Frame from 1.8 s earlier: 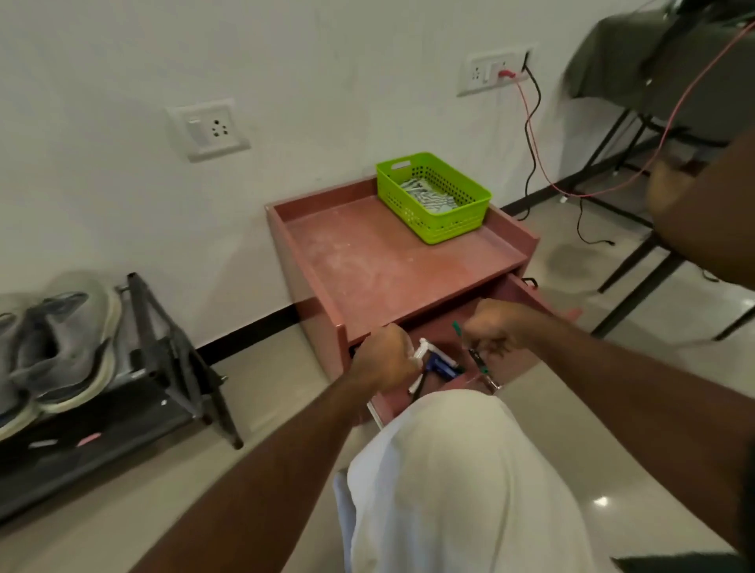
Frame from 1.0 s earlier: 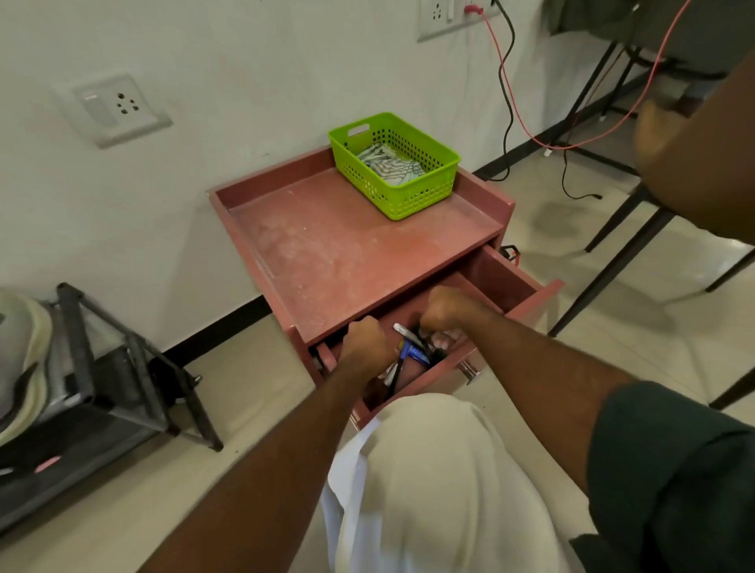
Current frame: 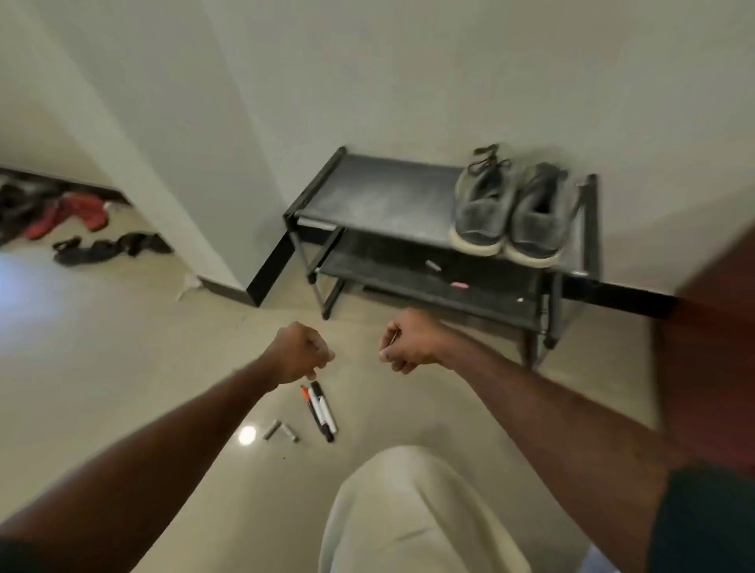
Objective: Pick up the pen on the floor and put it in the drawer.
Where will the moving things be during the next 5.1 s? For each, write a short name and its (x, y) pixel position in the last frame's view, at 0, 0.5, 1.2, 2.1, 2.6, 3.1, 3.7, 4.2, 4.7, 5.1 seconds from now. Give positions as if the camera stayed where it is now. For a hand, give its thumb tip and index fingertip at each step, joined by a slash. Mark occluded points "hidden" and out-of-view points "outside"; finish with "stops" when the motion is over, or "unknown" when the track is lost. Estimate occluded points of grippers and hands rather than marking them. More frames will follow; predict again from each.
orange and black pen: (311, 408) (311, 408) (306, 408) (396, 345) outside outside outside stops
small white battery: (289, 432) (289, 432) (291, 432) (381, 362) (674, 341) outside outside outside hidden hidden
left hand: (326, 360)/(318, 367) (289, 418)/(282, 424) (294, 428)/(293, 441) (383, 367)/(381, 375) (686, 349)/(673, 356) outside outside outside (510, 324)/(489, 326) (283, 385)/(277, 391)
right hand: (382, 360)/(384, 358) (321, 390)/(319, 392) (306, 419)/(312, 409) (403, 368)/(413, 371) outside outside outside outside (595, 361)/(588, 348) (376, 379)/(373, 378)

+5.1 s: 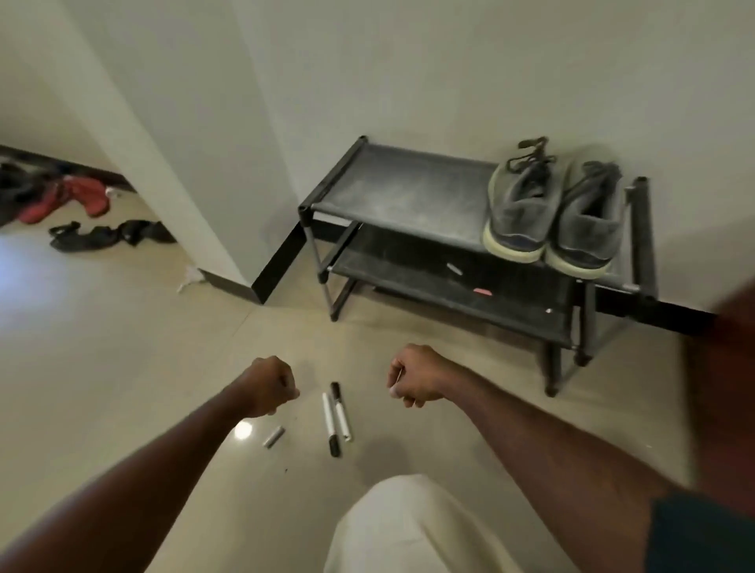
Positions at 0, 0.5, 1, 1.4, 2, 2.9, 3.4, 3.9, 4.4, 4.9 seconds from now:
white marker with black cap: (330, 425) (330, 425) (326, 423) (316, 405) (366, 393) (395, 383) (700, 388) outside outside outside
white marker with black cap: (341, 411) (341, 411) (341, 411) (341, 411) (342, 411) (371, 395) (610, 336) outside outside outside
small white battery: (274, 437) (274, 437) (278, 439) (295, 427) (333, 413) (364, 400) (591, 326) outside outside hidden
left hand: (292, 393)/(286, 399) (276, 439)/(263, 433) (276, 436)/(272, 444) (299, 431)/(295, 437) (335, 413)/(333, 417) (376, 408)/(372, 405) (583, 352)/(581, 347) outside outside outside
right hand: (397, 392)/(394, 391) (342, 417)/(344, 415) (319, 434)/(331, 408) (319, 418)/(328, 417) (361, 406)/(369, 408) (401, 397)/(397, 397) (720, 423)/(715, 425) outside outside outside

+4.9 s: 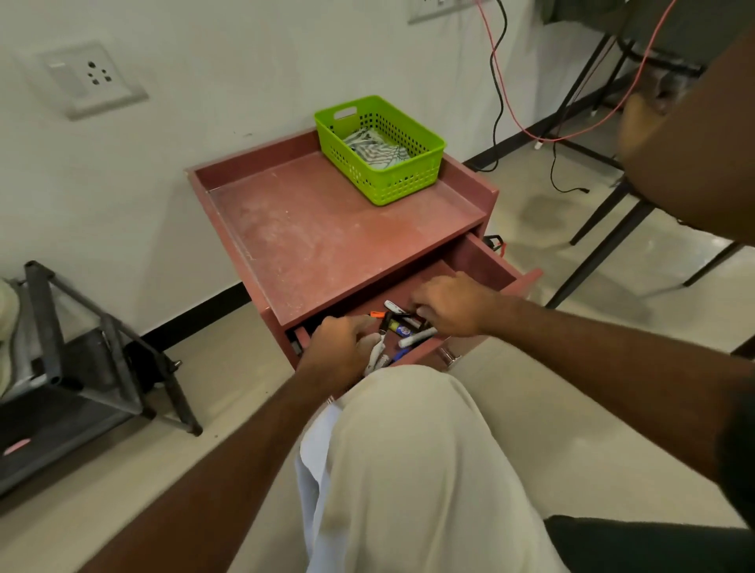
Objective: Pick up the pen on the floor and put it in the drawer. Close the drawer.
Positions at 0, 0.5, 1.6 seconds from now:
red wooden drawer: (415, 319) (412, 317) (388, 294)
white marker with black cap: (376, 352) (371, 335) hidden
left hand: (373, 341)/(367, 341) (356, 379)/(340, 339) (332, 373)/(334, 323)
right hand: (428, 312)/(429, 314) (456, 348)/(430, 339) (406, 341)/(398, 291)

